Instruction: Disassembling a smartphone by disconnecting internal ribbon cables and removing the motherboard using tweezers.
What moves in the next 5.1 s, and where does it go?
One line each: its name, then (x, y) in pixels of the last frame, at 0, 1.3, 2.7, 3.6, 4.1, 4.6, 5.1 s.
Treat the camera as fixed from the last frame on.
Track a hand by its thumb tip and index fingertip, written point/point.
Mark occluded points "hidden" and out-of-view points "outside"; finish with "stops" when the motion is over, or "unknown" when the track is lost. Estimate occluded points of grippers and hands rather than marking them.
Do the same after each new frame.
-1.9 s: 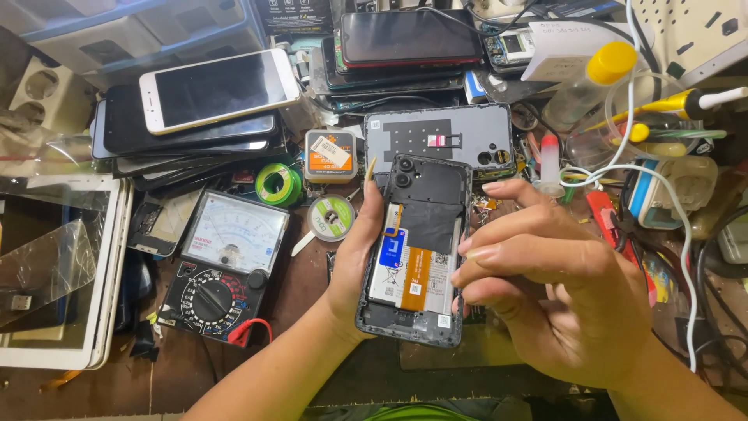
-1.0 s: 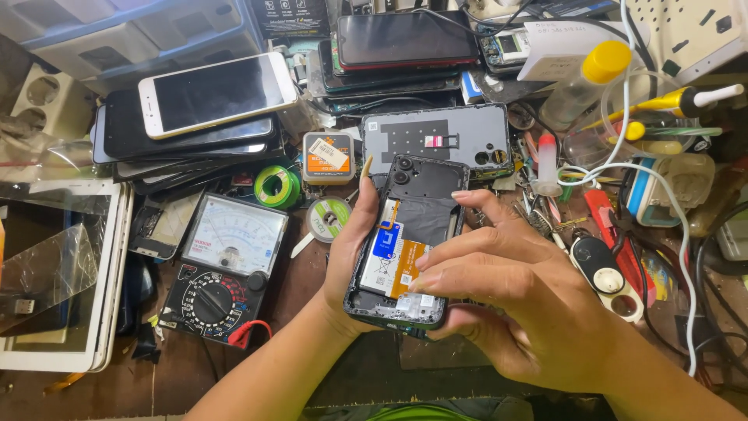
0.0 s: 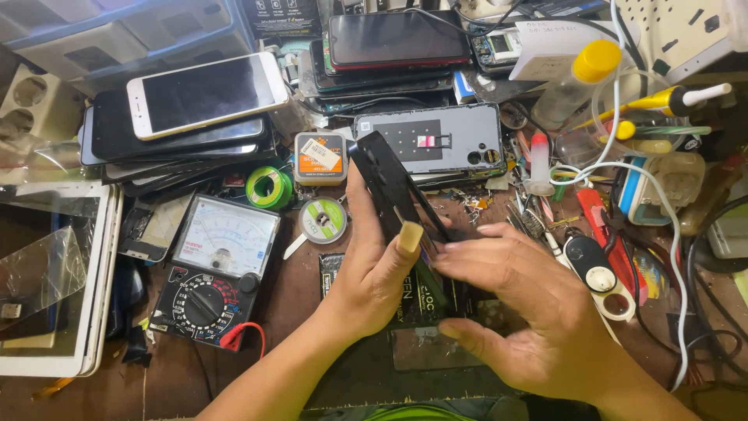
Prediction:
opened Samsung smartphone: (395, 216) (435, 213) (449, 218) (463, 230) (468, 231) (471, 235) (480, 251)
left hand: (410, 232)/(355, 159) (481, 279)/(397, 155) (456, 279)/(430, 187) (475, 283)/(450, 200) (474, 284)/(456, 199) (472, 287)/(463, 203) (457, 308)/(488, 233)
right hand: (444, 327)/(441, 266) (492, 264)/(499, 171) (492, 255)/(503, 177) (536, 249)/(517, 182) (546, 231)/(521, 182) (555, 227)/(528, 192) (568, 255)/(549, 225)

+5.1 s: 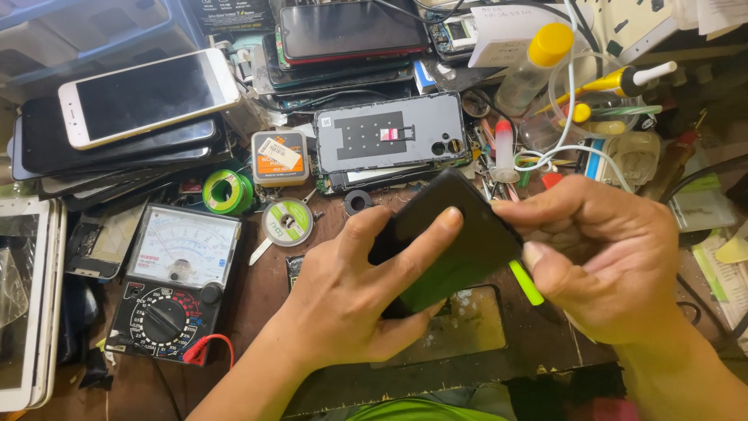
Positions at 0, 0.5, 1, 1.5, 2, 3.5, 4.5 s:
opened Samsung smartphone: (442, 243) (425, 222) (326, 197) (313, 198) (308, 204) (307, 221) (381, 244)
black plastic phone midframe: hidden hidden (321, 202) (317, 196) (321, 198) (349, 189) (391, 223)
left hand: (424, 302)/(447, 225) (436, 289)/(407, 178) (326, 219)/(331, 158) (351, 232)/(293, 165) (273, 224)/(386, 185) (334, 213)/(360, 168) (398, 240)/(401, 226)
right hand: (527, 241)/(507, 213) (506, 217)/(478, 162) (380, 284)/(390, 168) (345, 303)/(359, 191) (354, 291)/(370, 177) (377, 279)/(399, 171) (364, 203)/(328, 150)

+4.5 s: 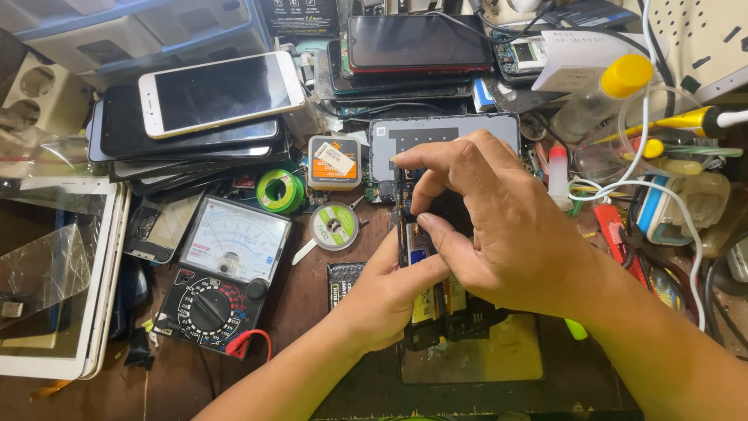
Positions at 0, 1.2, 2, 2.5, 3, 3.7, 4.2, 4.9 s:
opened Samsung smartphone: (430, 257) (409, 237) (405, 239) (406, 237) (403, 238) (422, 249) (424, 247) (420, 252)
black plastic phone midframe: (453, 240) (495, 186) (452, 114) (438, 126) (453, 134) stops
small black speaker module: hidden (397, 320) (393, 323) (393, 317) (390, 314) (410, 332) (417, 332) (399, 335)
left hand: (449, 255)/(451, 241) (336, 194)/(438, 175) (321, 198)/(434, 172) (321, 197)/(435, 171) (315, 198)/(425, 169) (350, 214)/(440, 193) (367, 227)/(435, 185) (331, 201)/(466, 193)
right hand: (430, 217)/(405, 163) (537, 181)/(544, 169) (493, 83)/(491, 78) (477, 97)/(477, 80) (477, 127)/(477, 112) (453, 221)/(457, 185) (452, 209)/(459, 195) (491, 192)/(516, 163)

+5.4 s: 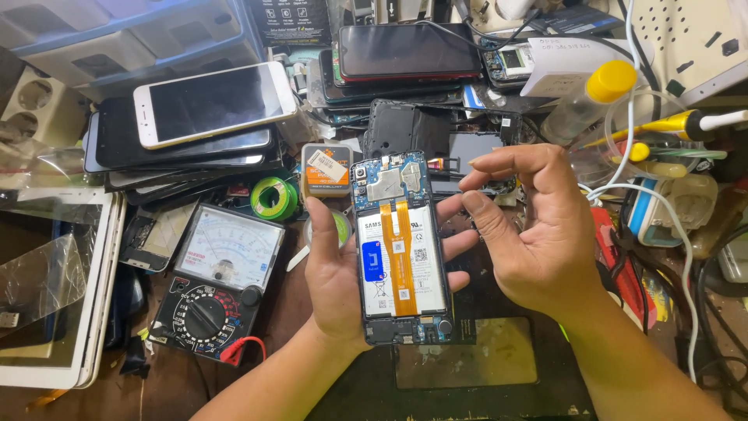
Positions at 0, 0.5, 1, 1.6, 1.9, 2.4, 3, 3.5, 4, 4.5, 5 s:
opened Samsung smartphone: (401, 249) (403, 252) (407, 254) (407, 256) (434, 275) (437, 283) (401, 247) (373, 237) (373, 233) (360, 219) (356, 217)
small black speaker module: (381, 331) (381, 335) (385, 338) (381, 339) (396, 354) (393, 360) (389, 332) (387, 316) (393, 313) (415, 286) (421, 273)
left hand: (312, 203)/(435, 185) (312, 204)/(442, 189) (318, 206)/(440, 195) (317, 208)/(443, 203) (354, 229)/(478, 222) (358, 224)/(483, 239) (315, 207)/(437, 189) (289, 212)/(418, 189) (359, 213)/(400, 171) (334, 202)/(373, 163) (299, 211)/(355, 157)
right hand: (468, 194)/(486, 166) (467, 195)/(486, 166) (458, 198)/(469, 165) (463, 202)/(479, 168) (469, 201)/(485, 160) (451, 211)/(470, 190) (469, 193)/(476, 165) (431, 289)/(438, 250) (573, 301)/(587, 289) (539, 320)/(574, 315) (551, 277)/(560, 277)

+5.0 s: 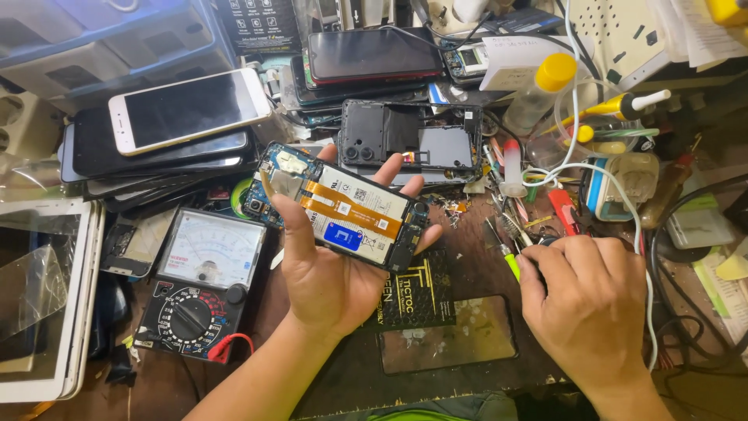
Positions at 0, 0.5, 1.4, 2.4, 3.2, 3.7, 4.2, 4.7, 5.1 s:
opened Samsung smartphone: (335, 207) (332, 208) (334, 209) (321, 212) stops
metal tweezers: (519, 237) (518, 238) (565, 228) (506, 211) (464, 252) (563, 187) (479, 212) (477, 229) (474, 236)
small black speaker module: (400, 255) (397, 256) (391, 258) (389, 252) (386, 255) (385, 259) (380, 259) stops
left hand: (280, 202)/(331, 151) (251, 209)/(328, 148) (257, 205)/(327, 149) (258, 218)/(312, 161) (272, 224)/(314, 168) (256, 218)/(317, 160) (254, 213)/(317, 157) stops
right hand: (524, 257)/(531, 255) (515, 246)/(533, 255) (573, 243)/(574, 247) (481, 235)/(493, 216) (486, 246)/(489, 262) (577, 216)/(541, 233) (469, 237)/(467, 224) (452, 245)/(462, 236) (449, 252)/(458, 237)

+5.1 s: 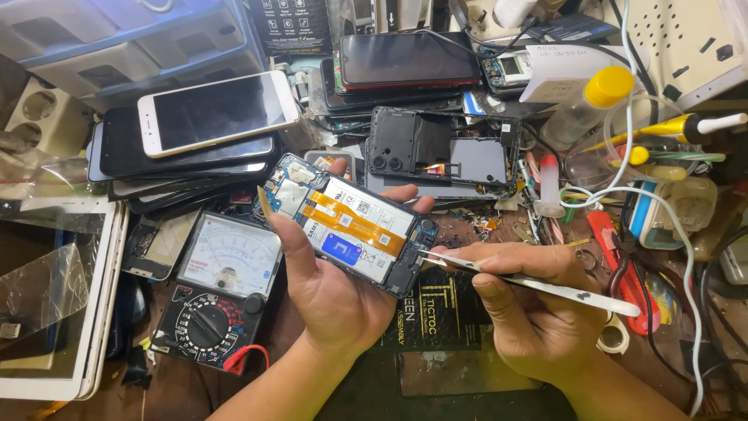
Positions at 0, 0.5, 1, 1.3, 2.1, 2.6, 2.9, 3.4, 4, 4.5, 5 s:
opened Samsung smartphone: (345, 225) (345, 225) (345, 224) (350, 224) (354, 225) (334, 223) (335, 223) (351, 226) (361, 229) stops
metal tweezers: (529, 282) (531, 284) (527, 266) (524, 251) (504, 262) (503, 254) (501, 247) (518, 222) (521, 220) (521, 224) (526, 224)
small black speaker module: (400, 278) (400, 278) (401, 282) (401, 291) (401, 290) (400, 280) (403, 282) (440, 250) (442, 243) (454, 252) (454, 252)
left hand: (275, 224)/(345, 167) (276, 224)/(343, 168) (277, 223)/(348, 164) (285, 219)/(368, 163) (295, 213)/(372, 166) (288, 225)/(347, 165) (286, 226)/(347, 165) (294, 216)/(369, 165) (291, 211)/(384, 173) stops
right hand: (483, 278)/(493, 262) (487, 281)/(498, 265) (483, 265)/(491, 256) (488, 264)/(486, 251) (475, 272)/(471, 262) (473, 260)/(469, 248) (478, 256)/(476, 242) (505, 226)/(502, 213) (510, 221)/(501, 214) (505, 226)/(508, 214) (510, 227)/(515, 215)

